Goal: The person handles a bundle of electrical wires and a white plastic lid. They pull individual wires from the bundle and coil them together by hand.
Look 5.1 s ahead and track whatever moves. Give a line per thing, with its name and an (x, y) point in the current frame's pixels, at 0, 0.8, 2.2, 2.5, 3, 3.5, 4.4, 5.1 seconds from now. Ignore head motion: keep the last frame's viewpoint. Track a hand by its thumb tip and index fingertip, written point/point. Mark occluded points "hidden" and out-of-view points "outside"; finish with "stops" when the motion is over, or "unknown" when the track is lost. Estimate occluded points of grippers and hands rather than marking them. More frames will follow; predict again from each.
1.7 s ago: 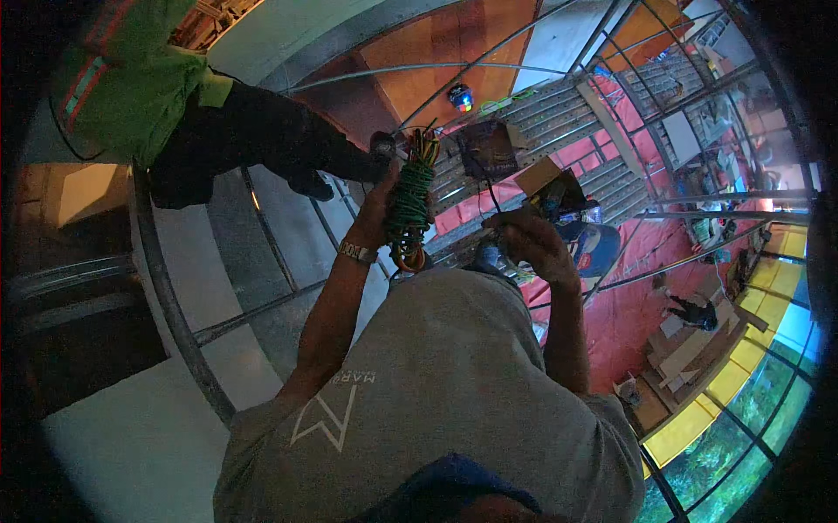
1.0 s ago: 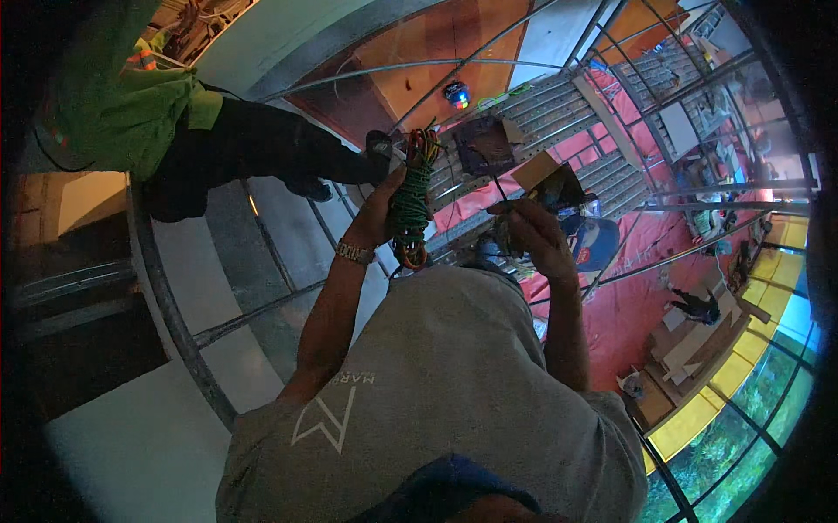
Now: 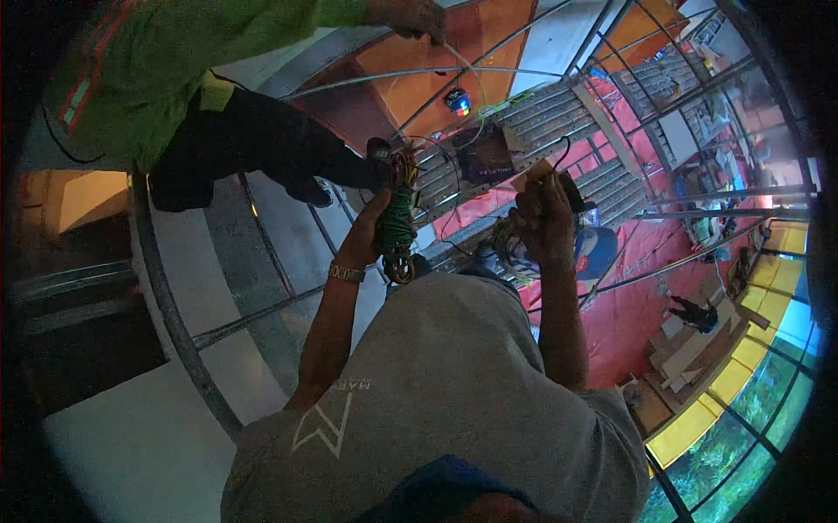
green-wrapped wire bundle: (398, 217) (370, 235) (374, 184) (368, 188) (356, 193) (345, 198) (330, 205) (339, 204)
loose black and white wires: (550, 173) (489, 105) (463, 218) (457, 212) (440, 200) (437, 194) (433, 208) (425, 213)
left hand: (382, 187)/(404, 193) (348, 205)/(381, 201) (363, 166)/(384, 159) (355, 172)/(370, 167) (348, 179)/(358, 171) (334, 183)/(349, 177) (321, 186)/(335, 181) (329, 185)/(342, 179)
right hand: (528, 186)/(526, 179) (467, 124)/(469, 106) (459, 237)/(460, 234) (457, 227)/(460, 222) (443, 230)/(425, 219) (425, 236)/(426, 214) (421, 233)/(420, 222) (418, 238)/(415, 223)

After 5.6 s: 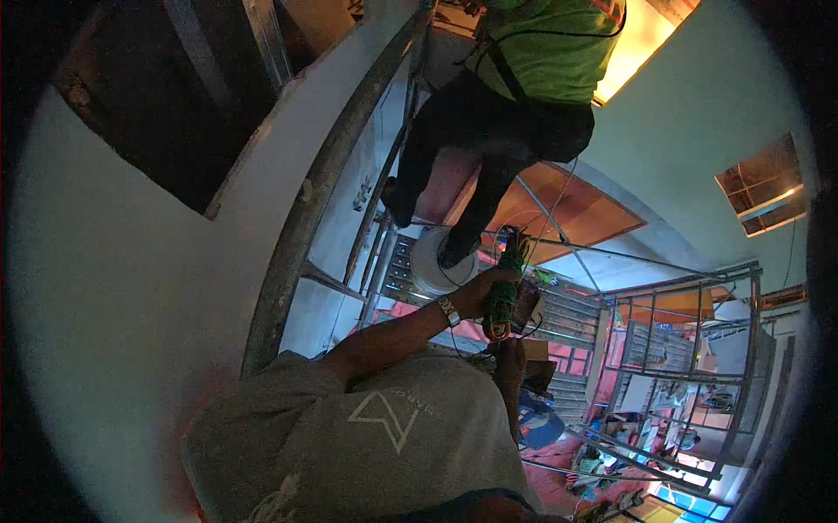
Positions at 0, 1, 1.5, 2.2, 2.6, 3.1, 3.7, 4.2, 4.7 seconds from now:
green-wrapped wire bundle: (504, 286) (500, 282) (501, 283) (501, 283) (499, 281) (505, 291) (503, 307) (496, 338) (524, 429)
loose black and white wires: (520, 337) (518, 334) (519, 334) (518, 334) (518, 334) (511, 339) (526, 360) (524, 351) (464, 362)
left hand: (515, 272)/(521, 278) (512, 269)/(516, 275) (514, 269)/(517, 274) (513, 268)/(518, 272) (513, 266)/(515, 271) (519, 279)/(524, 288) (539, 297)/(542, 306) (538, 352)/(536, 343) (541, 442)/(535, 435)
right hand: (495, 345)/(500, 343) (499, 339)/(495, 342) (490, 346)/(497, 341) (491, 345)/(496, 340) (488, 347)/(495, 340) (497, 346)/(499, 338) (521, 365)/(512, 365) (528, 350)/(522, 350) (480, 342)/(482, 330)

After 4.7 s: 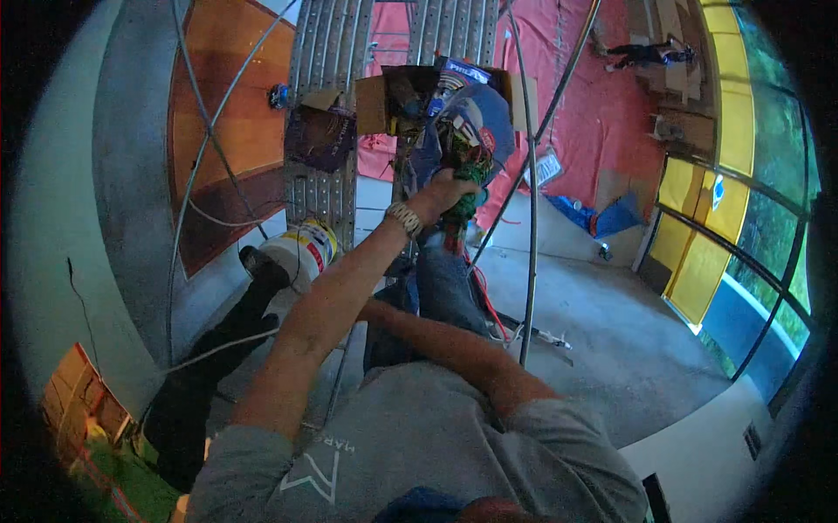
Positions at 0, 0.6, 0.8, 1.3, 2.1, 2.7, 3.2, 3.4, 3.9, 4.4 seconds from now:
green-wrapped wire bundle: (463, 183) (453, 149) (444, 167) stops
loose black and white wires: (356, 314) (345, 315) (320, 284) (311, 235) (294, 216) (267, 344) (258, 343) (255, 360) (287, 364) (272, 306)
left hand: (479, 189)/(471, 178) (469, 172)/(462, 153) (406, 199)/(396, 179) (285, 315)/(284, 319) (316, 404)/(316, 400) (171, 298)/(180, 302) (151, 339)/(161, 327) (154, 345)/(164, 341) (184, 364)/(181, 350) (238, 354)/(230, 341)
right hand: (325, 310)/(313, 297) (319, 307)/(313, 302) (333, 280)/(327, 275) (324, 218)/(320, 221) (275, 150)/(264, 167) (350, 366)/(359, 359) (399, 271)/(395, 264) (384, 291)/(394, 288) (376, 248)/(369, 237) (301, 282)/(292, 267)

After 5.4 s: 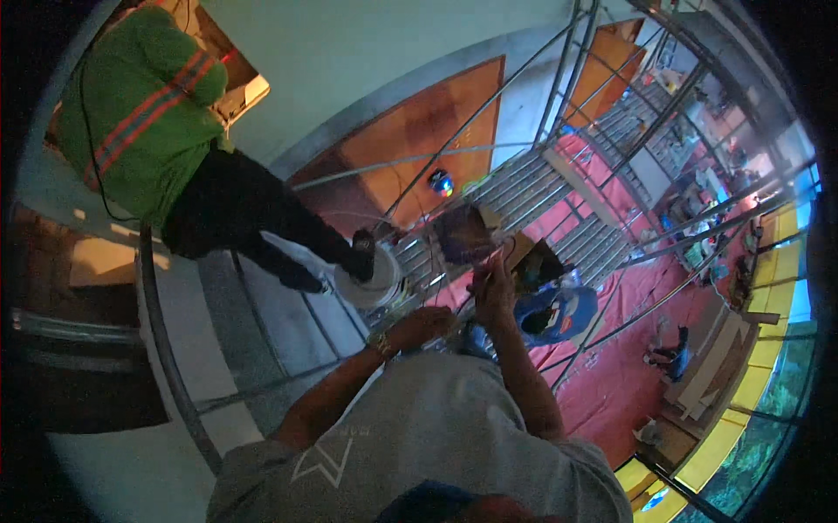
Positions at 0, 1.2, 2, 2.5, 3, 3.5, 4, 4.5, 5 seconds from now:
loose black and white wires: (479, 281) (355, 243) (401, 277) (404, 274) (410, 282) (390, 289) (412, 300) (408, 308) (403, 319)
left hand: (451, 319)/(454, 308) (308, 182)/(328, 188) (373, 240)/(387, 241) (383, 256)/(393, 265) (396, 267)/(407, 278) (390, 299)/(393, 303) (403, 309)/(413, 304) (399, 320)/(404, 326) (396, 332)/(401, 324)
right hand: (477, 275)/(479, 267) (495, 338)/(491, 342) (424, 325)/(427, 329) (421, 310)/(419, 320) (409, 313)/(410, 315) (415, 306)/(413, 296) (416, 303)/(416, 292) (402, 308)/(409, 305) (402, 311)/(408, 300)

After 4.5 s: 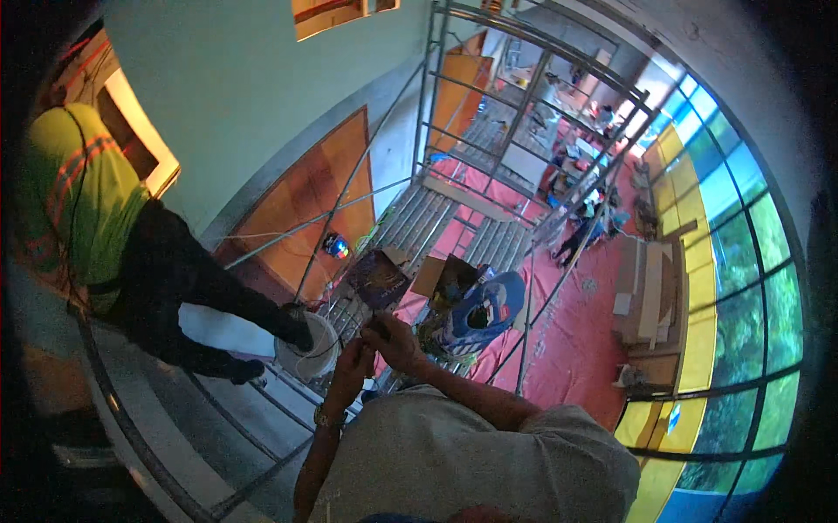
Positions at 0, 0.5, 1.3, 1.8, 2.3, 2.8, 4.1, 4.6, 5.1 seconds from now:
loose black and white wires: (371, 329) (369, 345) (316, 320) (316, 328) (337, 316) (349, 303) (343, 311) stops
left hand: (368, 343)/(373, 349) (367, 361)/(367, 354) (293, 332)/(309, 342) (293, 342)/(311, 355) (311, 333)/(327, 345) (326, 329)/(343, 341) stops
right hand: (366, 331)/(370, 327) (368, 332)/(367, 324) (356, 387)/(358, 383) (366, 381)/(371, 375) (386, 371)/(388, 364) (407, 356)/(405, 351) (396, 370)/(389, 362) stops

